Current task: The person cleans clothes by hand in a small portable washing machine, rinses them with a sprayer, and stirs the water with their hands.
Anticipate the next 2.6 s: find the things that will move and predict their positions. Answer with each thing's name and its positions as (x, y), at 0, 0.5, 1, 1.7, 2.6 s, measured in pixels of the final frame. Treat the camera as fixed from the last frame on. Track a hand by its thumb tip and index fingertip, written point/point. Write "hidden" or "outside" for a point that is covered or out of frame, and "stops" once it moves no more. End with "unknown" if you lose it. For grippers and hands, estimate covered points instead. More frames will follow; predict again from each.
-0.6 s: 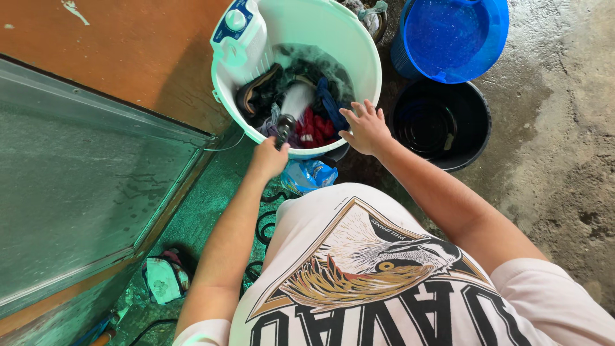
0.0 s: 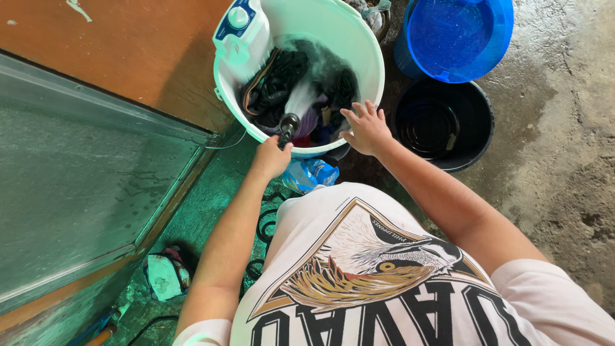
black hose spray nozzle: (287, 129) (265, 114) (280, 123) (283, 128) (285, 125)
left hand: (290, 144)/(285, 142) (272, 131)/(267, 130) (283, 140)/(276, 138) (287, 143)/(282, 139) (288, 141)/(283, 145)

